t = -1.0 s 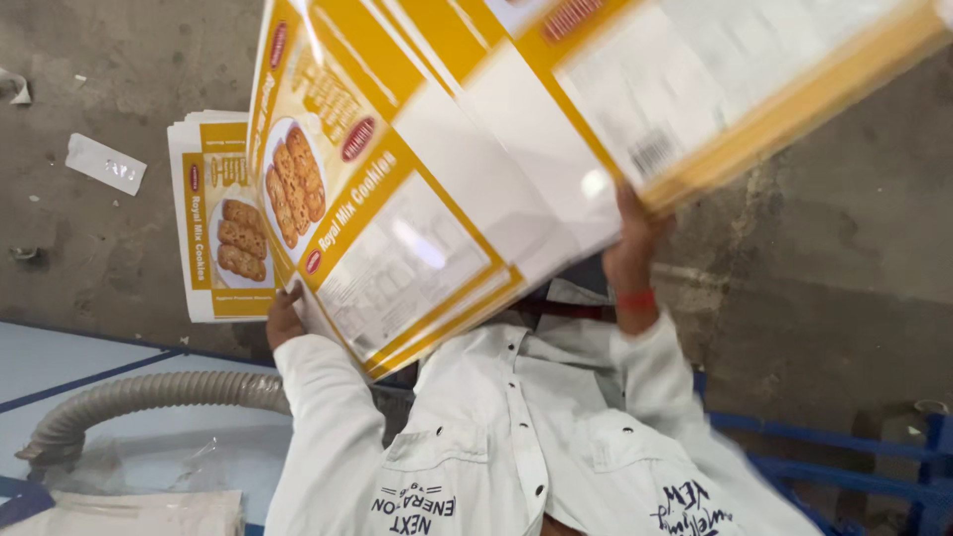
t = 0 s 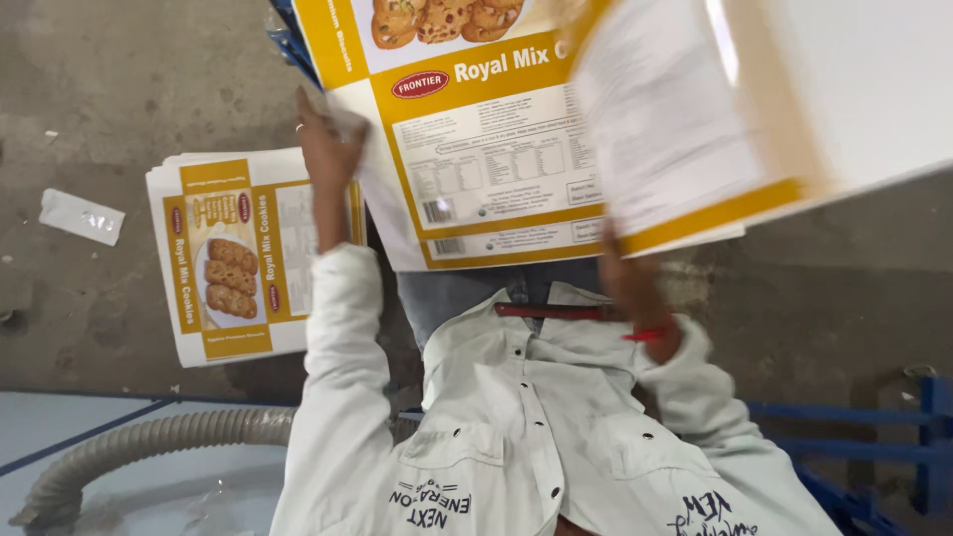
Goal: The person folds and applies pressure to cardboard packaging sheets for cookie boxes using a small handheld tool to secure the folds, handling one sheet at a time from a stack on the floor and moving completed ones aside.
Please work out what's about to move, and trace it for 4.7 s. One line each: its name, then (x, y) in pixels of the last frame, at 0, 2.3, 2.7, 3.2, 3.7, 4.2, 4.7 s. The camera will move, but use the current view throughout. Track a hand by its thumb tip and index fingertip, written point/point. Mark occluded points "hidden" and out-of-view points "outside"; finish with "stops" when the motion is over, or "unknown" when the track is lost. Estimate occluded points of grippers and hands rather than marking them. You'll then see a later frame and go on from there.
red-bladed knife with wooden handle: (573, 313) hidden (564, 317) (568, 267) stops
bunch of printed cookie-box sheets: (596, 104) (489, 128) (487, 137) (595, 131) (582, 110) (561, 89) (577, 69)
left hand: (372, 134)/(323, 90) (542, 229)/(541, 220) (543, 181)/(534, 178) (649, 231)/(644, 219) (409, 212)/(414, 206) (372, 119)/(372, 133) (378, 126)/(383, 114)
right hand: (609, 231)/(607, 205) (809, 24)/(812, 35) (604, 324)/(598, 303) (757, 179)/(729, 153) (726, 159)/(713, 135) (855, 129)/(884, 102) (546, 232)/(533, 195)

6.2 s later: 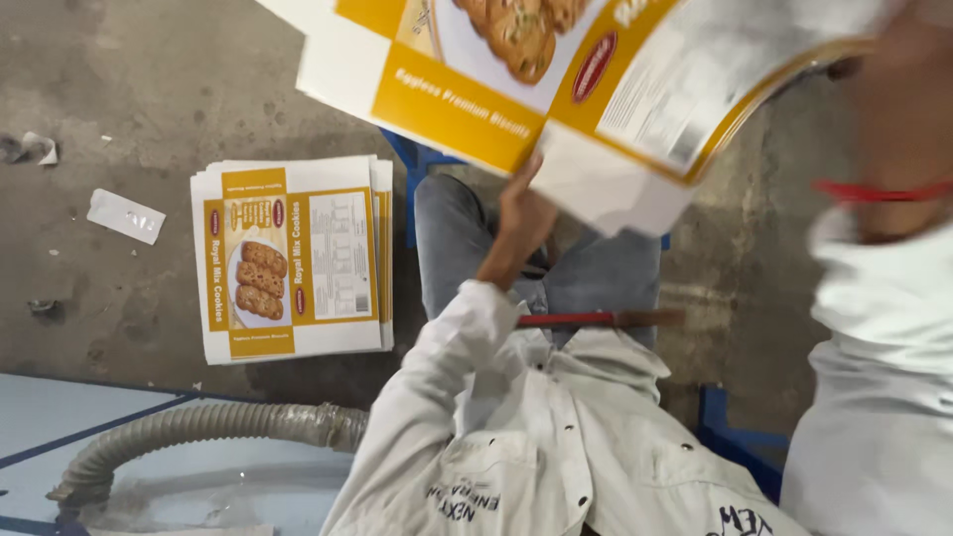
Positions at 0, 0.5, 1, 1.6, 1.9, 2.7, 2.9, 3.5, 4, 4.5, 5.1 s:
bunch of printed cookie-box sheets: (581, 67) (581, 129) (575, 95) (636, 82) (603, 124) (627, 141) (627, 139) (596, 94) (595, 83) (569, 102) (232, 250)
left hand: (535, 163)/(543, 139) (559, 226)/(557, 213) (500, 145)/(484, 117) (454, 38)/(436, 1) (358, 118)/(347, 80) outside outside (433, 85)/(433, 77) (424, 127)/(430, 119) (428, 221)/(424, 215) (319, 311)/(318, 311)
right hand: (754, 69)/(748, 54) (602, 95)/(604, 49) (716, 41)/outside (732, 177)/(760, 144) (795, 177)/(832, 142) outside outside (754, 100)/(775, 69) (722, 148)/(734, 132) (690, 234)/(706, 219) (392, 197)/(382, 172)

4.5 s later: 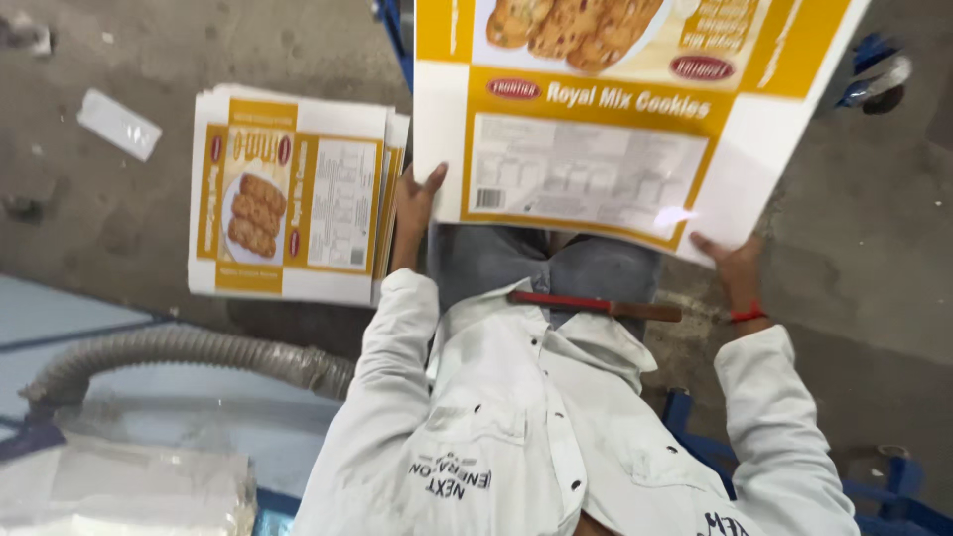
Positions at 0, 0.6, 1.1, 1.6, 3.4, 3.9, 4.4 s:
red-bladed knife with wooden handle: (594, 305) (594, 305) (594, 305) (594, 305) (736, 185) (608, 159) (763, 139)
bunch of printed cookie-box sheets: (618, 67) (241, 143) (242, 190) (258, 191) (332, 169) stops
large roll of printed packaging: hidden (516, 72) (516, 72) (516, 72) hidden (637, 74) hidden
left hand: (443, 167)/(440, 162) (313, 239)/(311, 239) (300, 274)/(303, 283) (314, 270)/(312, 276) unknown
right hand: (698, 236)/(715, 225) (418, 126)/(414, 96) (345, 137)/(341, 112) (540, 198)/(546, 195) (751, 170)/(748, 172) (616, 137)/(612, 145) (781, 113)/(769, 118)

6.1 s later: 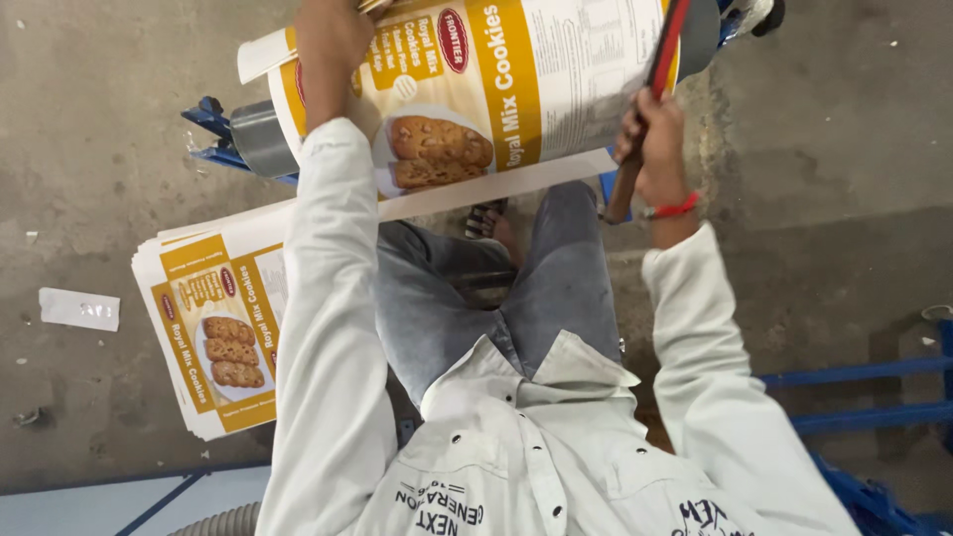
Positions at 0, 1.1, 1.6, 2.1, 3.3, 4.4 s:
red-bladed knife with wooden handle: (651, 97) (643, 90) (557, 145) (677, 81) (644, 77) (615, 88)
bunch of printed cookie-box sheets: hidden hidden (472, 55) (415, 24) hidden hidden
large roll of printed packaging: (476, 89) hidden (508, 105) (499, 91) hidden hidden
right hand: (645, 92)/(641, 107) (636, 79)/(627, 91) (548, 129)/(549, 146) (679, 59)/(670, 75) (645, 72)/(628, 62) (615, 72)/(603, 105)

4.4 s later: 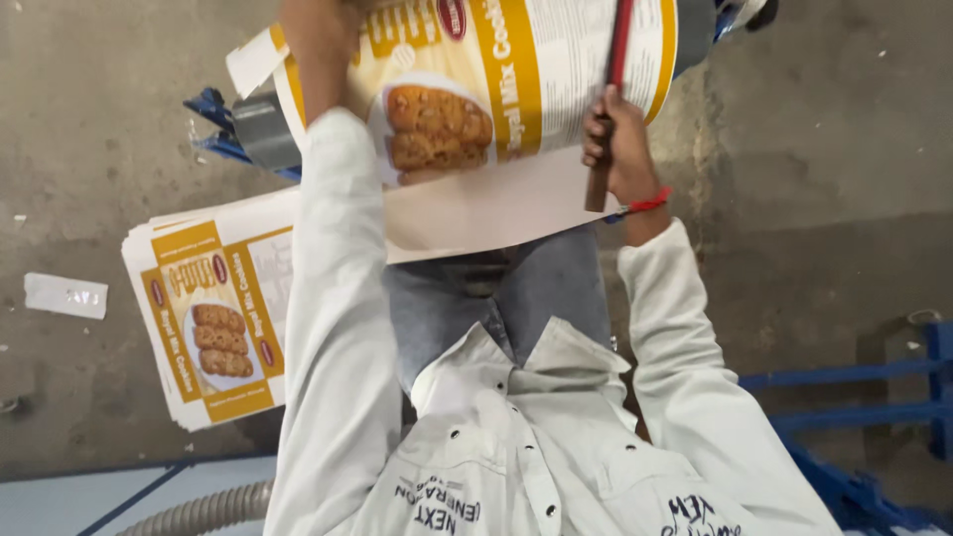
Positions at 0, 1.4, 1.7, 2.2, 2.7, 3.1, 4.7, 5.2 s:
red-bladed knife with wooden handle: (612, 92) (519, 183) (548, 225) (568, 359) stops
bunch of printed cookie-box sheets: hidden (485, 101) (496, 111) (477, 113) (499, 152) (552, 159) (450, 142) (519, 189)
right hand: (612, 77)/(600, 109) (515, 169)/(511, 192) (541, 225)/(549, 244) (684, 208)/(671, 221) (662, 196)/(666, 176) (714, 216)/(710, 185) unknown

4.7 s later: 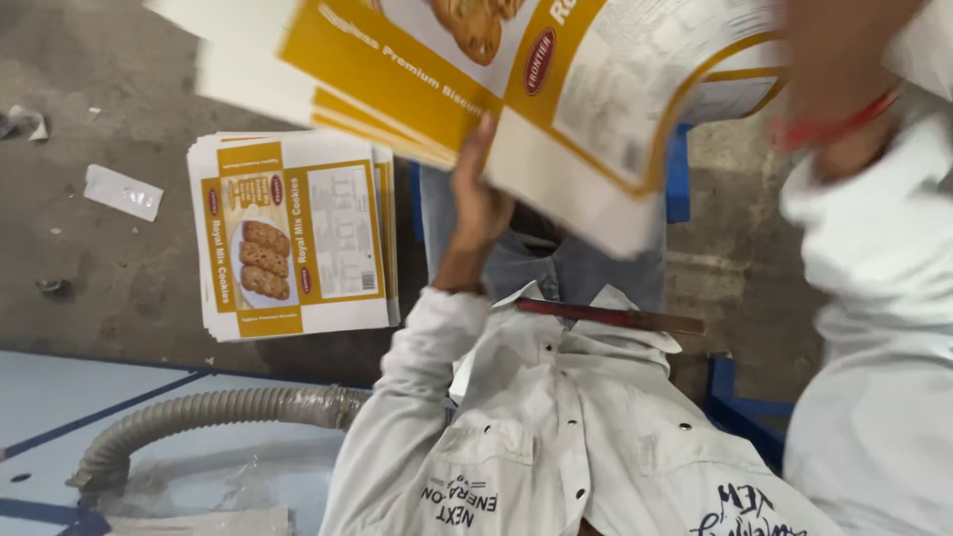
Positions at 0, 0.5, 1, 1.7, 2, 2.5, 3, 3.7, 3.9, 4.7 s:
red-bladed knife with wooden handle: (609, 316) (609, 316) (609, 316) (609, 316) (609, 316) (609, 316) (609, 316) (609, 316) (609, 316) (645, 257)
bunch of printed cookie-box sheets: (521, 74) (576, 135) (570, 68) (569, 60) (568, 76) (571, 39) (472, 68) (260, 253) (276, 251) (240, 217)
large roll of printed packaging: hidden outside outside outside outside outside outside outside outside (600, 42)
left hand: (498, 140)/(499, 111) (557, 261)/(553, 247) (495, 135)/(487, 118) (303, 53)/(307, 26) (340, 112)/(319, 73) (413, 153)/(403, 134) (399, 202)/(387, 192) (318, 298)/(316, 305) (333, 300)/(333, 307) (404, 82)/(367, 73)

